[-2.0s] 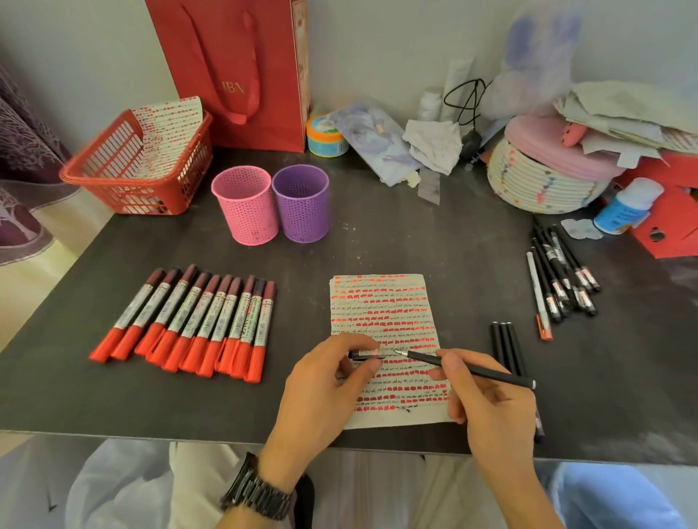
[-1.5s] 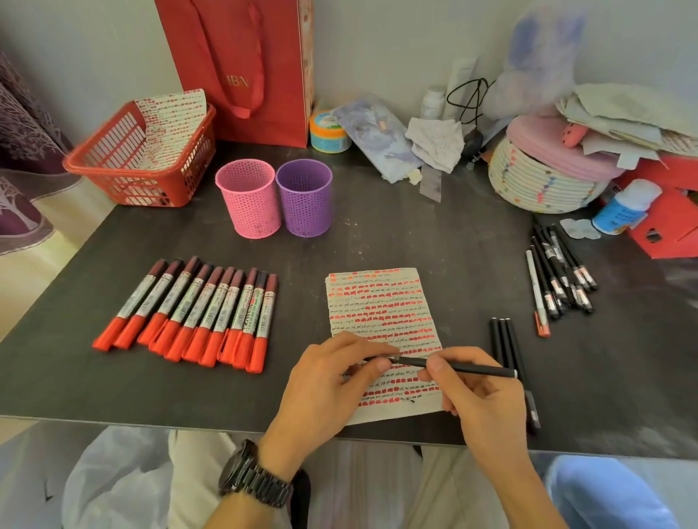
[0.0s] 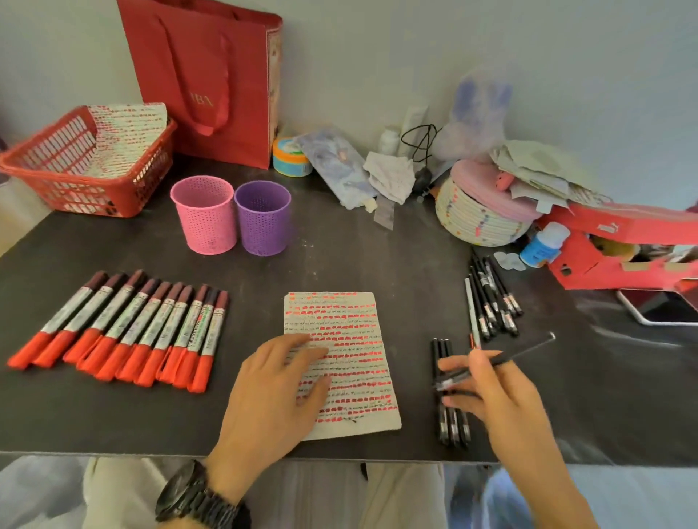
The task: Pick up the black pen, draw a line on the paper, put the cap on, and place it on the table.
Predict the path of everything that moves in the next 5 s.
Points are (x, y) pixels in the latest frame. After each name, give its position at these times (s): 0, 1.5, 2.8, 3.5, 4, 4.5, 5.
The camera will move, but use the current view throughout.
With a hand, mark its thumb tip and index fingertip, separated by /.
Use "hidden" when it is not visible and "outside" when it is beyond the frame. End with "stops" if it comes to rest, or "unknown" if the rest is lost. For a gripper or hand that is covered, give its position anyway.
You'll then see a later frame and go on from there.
black pen: (494, 361) (468, 393) stops
black pen: hidden hidden hidden (496, 283) (419, 384) (391, 492) (387, 503)
paper with red and black marks: (340, 362) (340, 362) (338, 363) (338, 363) (337, 360) (335, 377) (335, 377)
left hand: (326, 382)/(323, 350) (327, 380)/(324, 351) (330, 377)/(328, 346) (328, 377)/(327, 346) (317, 370)/(324, 351) (347, 502)/(340, 511) (359, 518)/outside
right hand: (475, 356)/(453, 365) (471, 379)/(470, 365) (477, 303)/(499, 302) (494, 290)/(507, 300) (415, 385)/(398, 382) (354, 490)/(345, 488) (368, 493)/(352, 509)

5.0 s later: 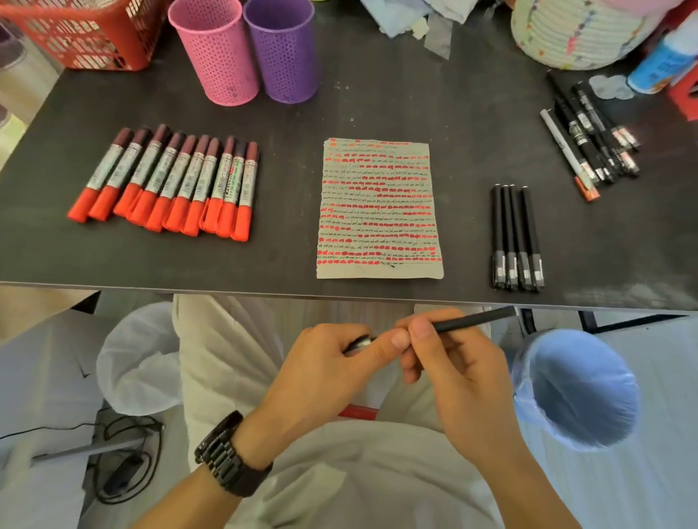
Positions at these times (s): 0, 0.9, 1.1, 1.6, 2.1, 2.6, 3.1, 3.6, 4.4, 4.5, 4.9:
black pen: (436, 326) (478, 235) (478, 239) (475, 240) (475, 238) (476, 239) (476, 239) (471, 241) (498, 277) (492, 313) (449, 362)
left hand: (407, 335)/(347, 364) (407, 267)/(376, 232) (407, 265)/(376, 233) (407, 266)/(375, 231) (407, 265)/(375, 234) (407, 267)/(375, 234) (407, 267)/(376, 235) (408, 267)/(378, 233) (388, 262)/(365, 252) (350, 282)/(344, 299) (342, 350)/(356, 339)
right hand: (416, 316)/(400, 329) (427, 204)/(440, 241) (435, 218)/(445, 244) (430, 221)/(442, 247) (430, 221)/(443, 245) (434, 223)/(446, 247) (436, 218)/(447, 245) (433, 224)/(445, 249) (470, 235)/(451, 265) (465, 286)/(443, 300) (428, 345)/(424, 363)

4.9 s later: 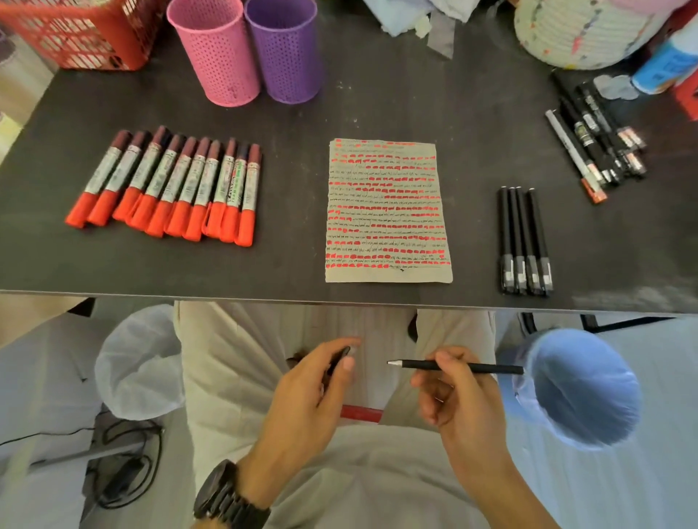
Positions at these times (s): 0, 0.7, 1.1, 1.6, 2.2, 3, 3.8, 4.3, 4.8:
black pen: (456, 366) (452, 365) (423, 368) (477, 340) (594, 230) (554, 239) stops
black pen: hidden hidden hidden hidden hidden hidden (568, 129) (579, 127) (436, 309)
left hand: (350, 358)/(364, 346) (366, 370)/(369, 355) (381, 371)/(382, 357) (415, 351)/(416, 321) (363, 224)/(365, 196) (365, 220)/(365, 191) (363, 222)/(364, 190) (362, 227)/(364, 195) (327, 294)/(341, 283)
right hand: (436, 351)/(434, 371) (430, 355)/(424, 364) (408, 358)/(399, 366) (445, 342)/(438, 336) (563, 240)/(585, 223) (551, 227)/(556, 225) (584, 164)/(597, 162) (571, 147)/(555, 163) (398, 332)/(397, 322)

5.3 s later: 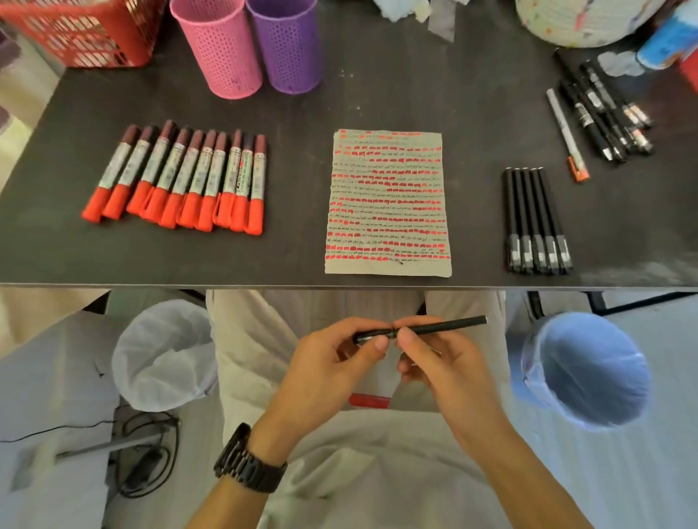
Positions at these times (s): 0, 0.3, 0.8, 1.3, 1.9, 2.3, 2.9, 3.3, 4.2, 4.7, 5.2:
black pen: (421, 329) (423, 333) (427, 327) (439, 303) (505, 220) (493, 224) (487, 229) (489, 228) (492, 226) (523, 289) (472, 353)
left hand: (384, 338)/(391, 328) (395, 340)/(393, 358) (408, 333)/(368, 374) (411, 335)/(359, 354) (437, 306)/(426, 273) (434, 294)/(425, 268) (434, 292)/(426, 266) (433, 292)/(426, 267) (433, 292)/(425, 268) (419, 304)/(417, 290) (373, 337)/(388, 327)
right hand: (403, 332)/(393, 324) (406, 333)/(390, 327) (410, 321)/(391, 331) (434, 292)/(416, 300) (458, 201)/(456, 217) (435, 212)/(452, 239) (440, 222)/(455, 246) (441, 221)/(454, 246) (444, 219)/(458, 246) (503, 255)/(478, 278) (450, 346)/(444, 349)

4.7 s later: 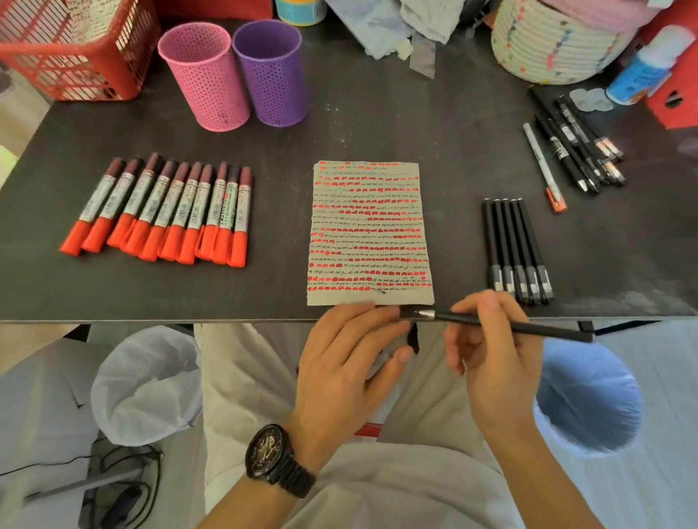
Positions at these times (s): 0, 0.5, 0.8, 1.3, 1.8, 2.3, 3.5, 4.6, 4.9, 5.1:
black pen: (504, 325) (456, 389) (451, 387) (445, 387) (422, 389) (430, 381) (565, 233) (553, 240) (556, 246) (556, 246)
left hand: (403, 338)/(401, 323) (357, 371)/(373, 359) (368, 385)/(363, 372) (374, 387)/(375, 368) (388, 395)/(390, 377) (393, 395)/(397, 375) (347, 240)/(349, 212) stops
right hand: (483, 290)/(459, 313) (436, 379)/(429, 383) (431, 378)/(420, 378) (427, 380)/(416, 382) (411, 383)/(405, 385) (401, 378)/(402, 385) (548, 255)/(552, 225) (547, 252)/(544, 242) (566, 196)/(563, 191) (578, 164)/(575, 155)

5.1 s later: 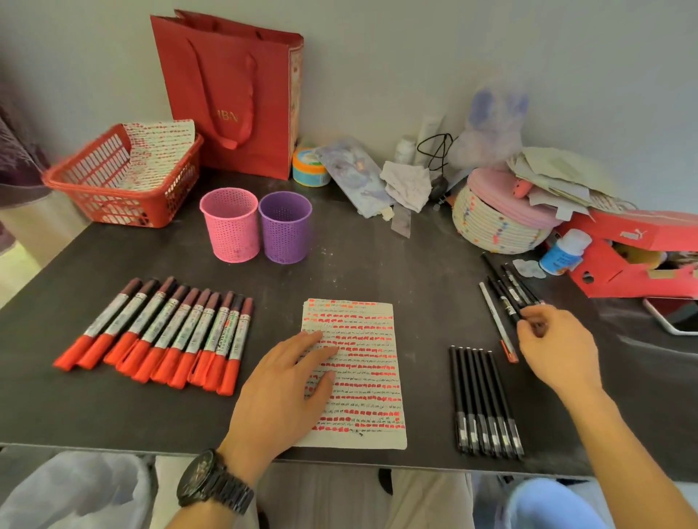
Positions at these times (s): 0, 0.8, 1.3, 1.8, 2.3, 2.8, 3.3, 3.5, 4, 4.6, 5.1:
white pen with red cap: (498, 321) (498, 321) (498, 321) (476, 311) (485, 331) (437, 471) (426, 508) (435, 500) (458, 433) (422, 393) (417, 396)
black retractable pen: (507, 308) (492, 313) (484, 310) stops
paper with red and black marks: (349, 371) (349, 371) (350, 371) (351, 372) (348, 370) (348, 373) (348, 373) (348, 373) (345, 370) (324, 362) (323, 362)
left hand: (330, 373)/(334, 345) (330, 371)/(335, 342) (330, 372)/(334, 344) (331, 370)/(335, 342) (329, 371)/(332, 344) (376, 474)/(371, 453) (403, 527)/outside (406, 523)/outside (392, 488)/(396, 449) (358, 467)/(368, 432) (359, 462)/(368, 431)
right hand: (522, 325)/(519, 316) (508, 318)/(502, 323) (487, 318)/(500, 322) (483, 317)/(492, 319) (482, 342)/(471, 332) (426, 500)/(405, 465) (416, 504)/(395, 508) (427, 484)/(407, 491) (429, 400)/(412, 399) (372, 373)/(388, 406) (369, 385)/(385, 411)

